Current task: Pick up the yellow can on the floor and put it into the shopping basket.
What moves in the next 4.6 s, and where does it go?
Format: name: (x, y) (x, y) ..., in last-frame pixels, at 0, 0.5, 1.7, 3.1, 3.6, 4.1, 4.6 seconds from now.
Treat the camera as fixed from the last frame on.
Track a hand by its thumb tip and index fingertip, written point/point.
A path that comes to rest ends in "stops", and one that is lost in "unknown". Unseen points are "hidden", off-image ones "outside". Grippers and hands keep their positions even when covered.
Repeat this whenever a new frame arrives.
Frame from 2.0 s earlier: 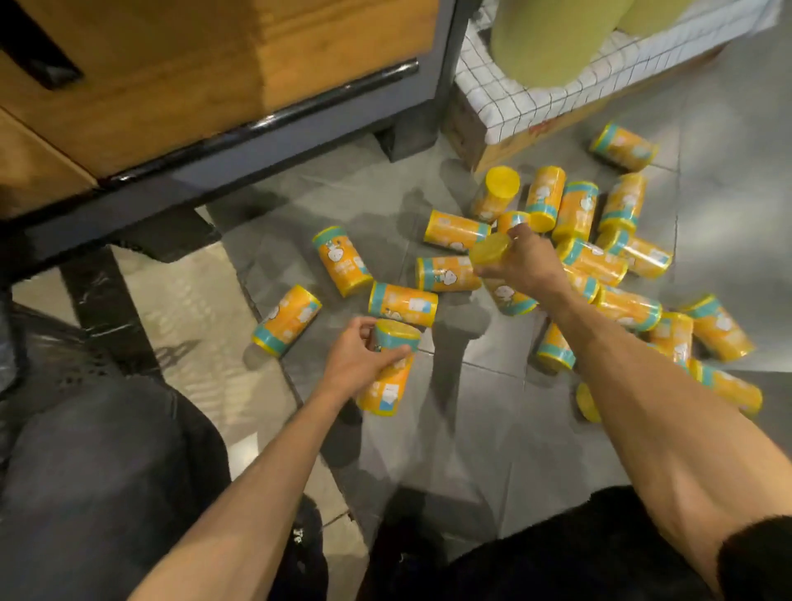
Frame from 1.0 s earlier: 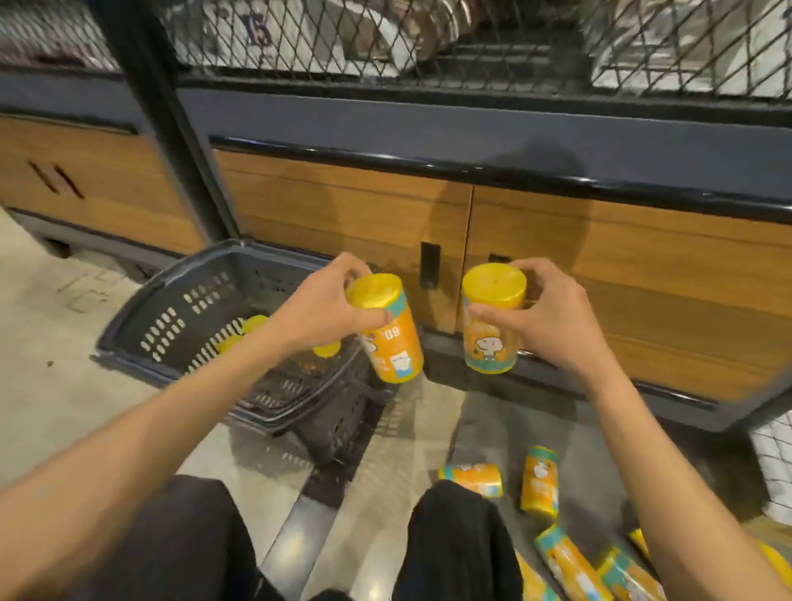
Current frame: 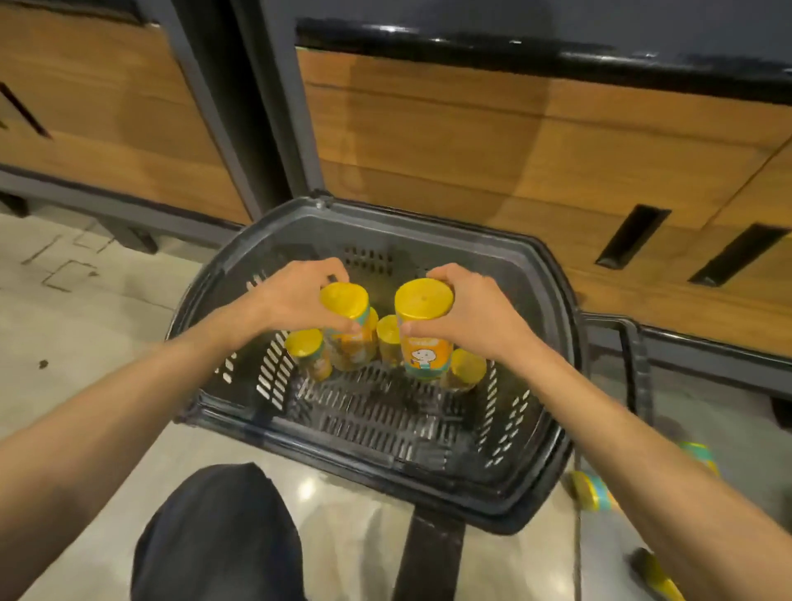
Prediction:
yellow can with teal band: (348, 325) (337, 339) (340, 354) hidden (345, 362) stops
yellow can with teal band: (424, 327) (385, 350) (369, 361) hidden (376, 369) stops
yellow can with teal band: (596, 492) (596, 492) (596, 492) (596, 492) (596, 492) (596, 492) (619, 485)
yellow can with teal band: (699, 460) (699, 460) (699, 460) (699, 460) (699, 460) (699, 460) (698, 484)
left hand: (361, 330)/(347, 291) (340, 356)/(344, 314) (334, 365)/(343, 326) (739, 347)/(703, 292) (765, 458)/(735, 421) (688, 486)/(672, 464) (660, 506)/(632, 467)
right hand: (400, 326)/(424, 275) (366, 358)/(393, 320) (366, 377)/(377, 336) outside outside (742, 480)/(745, 461) (686, 452)/(709, 451)

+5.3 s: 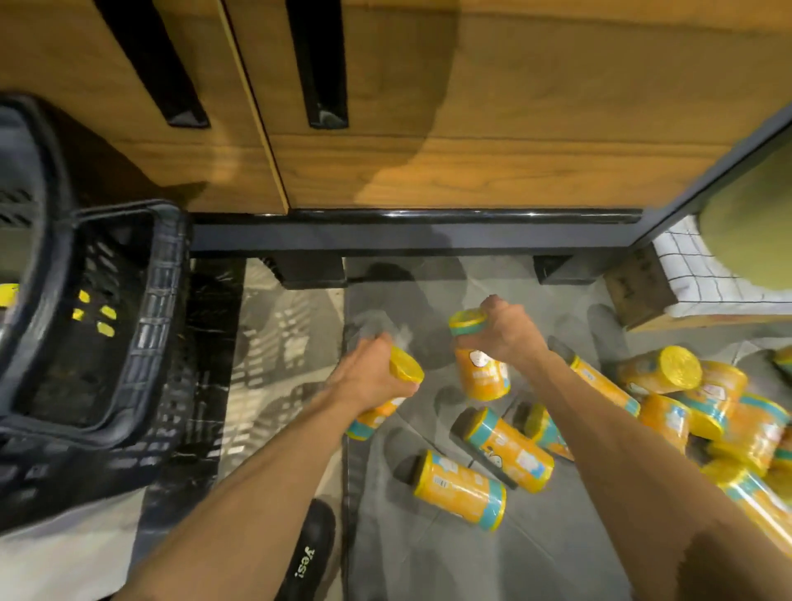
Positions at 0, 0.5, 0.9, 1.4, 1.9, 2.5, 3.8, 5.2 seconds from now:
yellow can with teal band: (385, 393) (363, 333) outside hidden outside outside (17, 370) (7, 373)
yellow can with teal band: (479, 356) (483, 292) (236, 193) hidden outside outside (24, 378) outside
left hand: (417, 386)/(390, 351) (403, 314)/(364, 223) outside unknown
right hand: (454, 340)/(482, 318) (443, 302)/(485, 220) (189, 205)/outside unknown

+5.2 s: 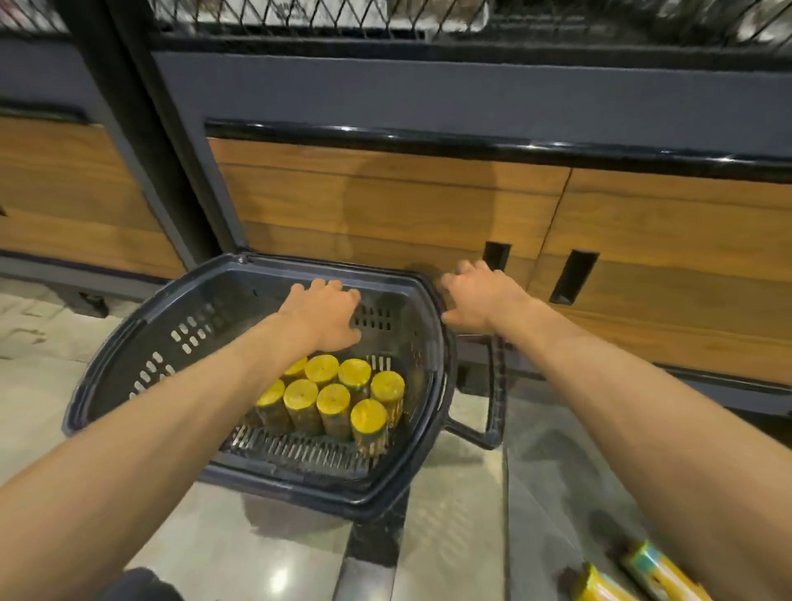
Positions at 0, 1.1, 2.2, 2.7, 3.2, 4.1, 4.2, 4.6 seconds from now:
yellow can with teal band: hidden outside outside (624, 585) (669, 473) (394, 338) (310, 342) (151, 325)
yellow can with teal band: (669, 575) (669, 575) (670, 590) (722, 573) (767, 485) (559, 340) (479, 332) (285, 323)
left hand: (360, 331)/(352, 300) (645, 526)/(632, 499) outside/(610, 591) (618, 600)/(585, 567) (650, 488)/(622, 448) (415, 306)/(388, 277) (341, 298)/(333, 276) (213, 310)/(206, 280)
right hand: (442, 313)/(446, 287) (702, 511)/(703, 486) (639, 580)/(654, 557) (684, 555)/(704, 536) (718, 462)/(746, 463) (526, 318)/(539, 288) (454, 314)/(472, 284) (293, 316)/(318, 289)

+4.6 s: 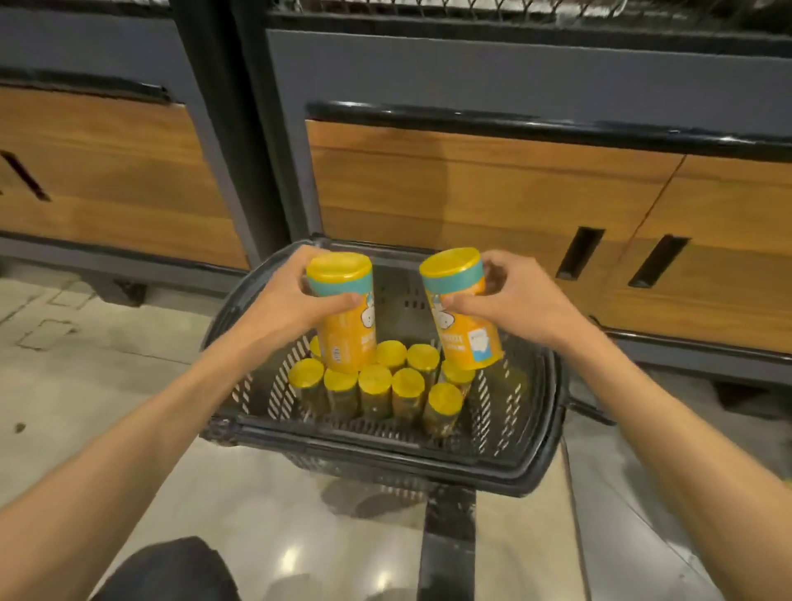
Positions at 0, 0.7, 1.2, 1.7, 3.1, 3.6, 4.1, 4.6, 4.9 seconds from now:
yellow can with teal band: (343, 311) (317, 356) (321, 402) (307, 425) (301, 429) (318, 424) (318, 424) (318, 424) hidden
yellow can with teal band: (460, 309) (345, 355) (340, 386) (339, 406) (333, 406) (328, 411) (328, 411) hidden hidden
left hand: (362, 297)/(343, 266) (294, 353)/(299, 316) (299, 397)/(310, 356) (297, 415)/(303, 376) (296, 403)/(297, 381) (314, 327)/(315, 305) (380, 303)/(381, 280) (500, 309)/(491, 282) (607, 317)/(589, 286)
right hand: (443, 302)/(456, 275) (349, 370)/(372, 330) (337, 411)/(347, 365) (344, 431)/(345, 386) (338, 403)/(347, 378) (379, 337)/(393, 317) (459, 324)/(478, 298) (589, 320)/(602, 300) (706, 333)/(710, 301)

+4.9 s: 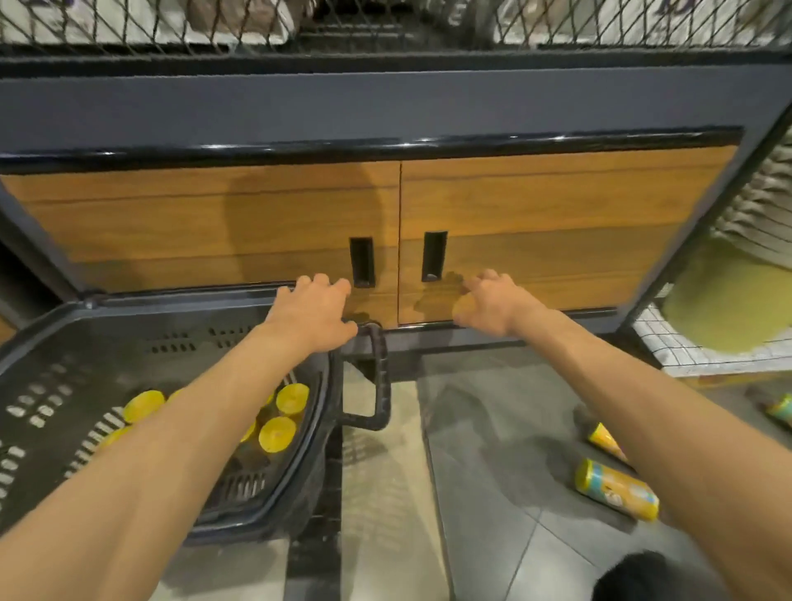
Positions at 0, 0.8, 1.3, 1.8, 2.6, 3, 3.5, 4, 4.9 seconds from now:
yellow can with teal band: (616, 489) (616, 489) (616, 489) (616, 489) (625, 494) (774, 442) outside (766, 80) outside
yellow can with teal band: hidden outside outside outside outside outside outside outside (169, 237)
left hand: (357, 322)/(347, 294) (662, 413)/(652, 387) (723, 459)/(713, 445) (668, 506)/(659, 483) (656, 519)/(645, 487) outside/(790, 426) outside outside/(713, 59) (0, 312)/outside
right hand: (454, 315)/(463, 284) (711, 426)/(724, 414) outside outside (762, 562)/(788, 597) outside outside outside (116, 257)/(212, 226)

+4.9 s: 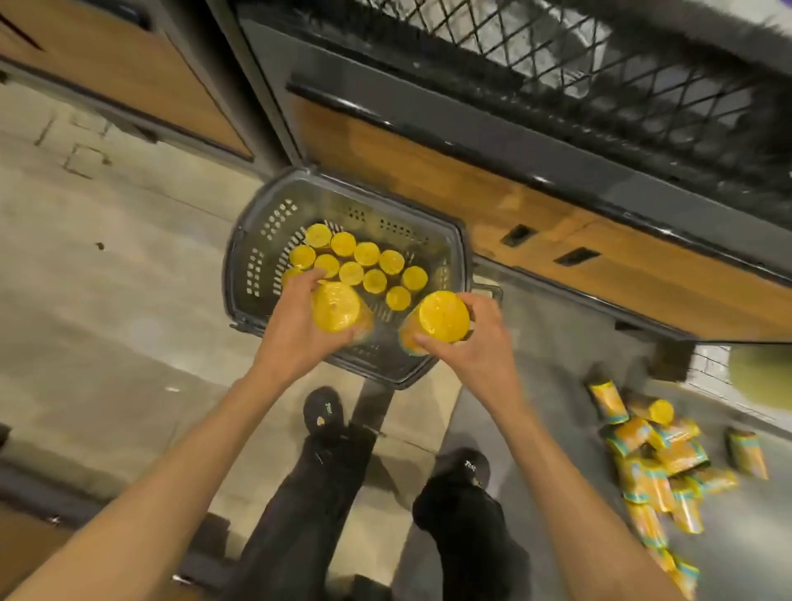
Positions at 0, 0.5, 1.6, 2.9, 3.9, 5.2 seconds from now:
yellow can with teal band: (340, 311) (328, 291) (347, 299) (337, 280) hidden hidden
yellow can with teal band: (436, 321) (375, 296) (365, 303) (359, 285) hidden hidden
left hand: (358, 332)/(325, 277) (339, 303)/(325, 274) (344, 310)/(345, 283) (345, 253)/(343, 226) (650, 560)/(650, 520) outside
right hand: (415, 339)/(452, 300) (361, 309)/(388, 285) (358, 316)/(373, 293) (401, 280)/(420, 262) outside outside

